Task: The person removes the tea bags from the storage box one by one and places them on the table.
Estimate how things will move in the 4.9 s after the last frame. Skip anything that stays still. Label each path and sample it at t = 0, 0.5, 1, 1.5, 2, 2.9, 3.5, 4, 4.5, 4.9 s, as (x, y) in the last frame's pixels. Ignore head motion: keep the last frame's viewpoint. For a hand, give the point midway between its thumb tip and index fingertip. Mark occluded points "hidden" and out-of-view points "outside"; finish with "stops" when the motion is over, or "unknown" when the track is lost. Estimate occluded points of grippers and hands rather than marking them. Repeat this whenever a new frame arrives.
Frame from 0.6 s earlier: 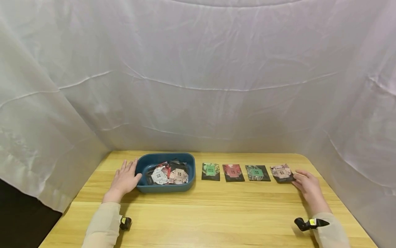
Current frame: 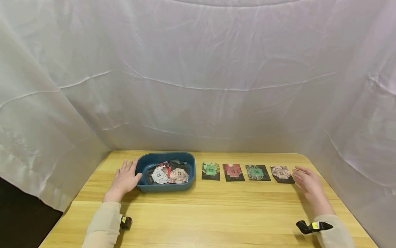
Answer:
right hand: (294, 168) (268, 162) (231, 158) (200, 157) (180, 160) (178, 166) (177, 170) (176, 168) (180, 168) (186, 163)

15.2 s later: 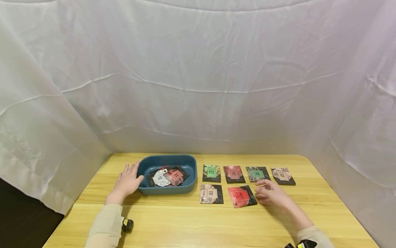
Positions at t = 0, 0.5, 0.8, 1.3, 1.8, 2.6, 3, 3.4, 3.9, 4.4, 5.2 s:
right hand: (257, 188) (247, 177) (231, 172) (204, 167) (181, 163) (176, 165) (175, 165) (175, 165) (176, 165) (178, 168) (185, 162)

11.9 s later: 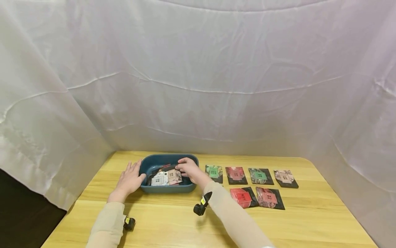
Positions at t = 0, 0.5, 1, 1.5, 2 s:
beige floral tea bag: (174, 176) (171, 177) (170, 176) (174, 173) (181, 169)
right hand: (178, 165) (176, 164) (173, 168) (179, 164) (191, 160)

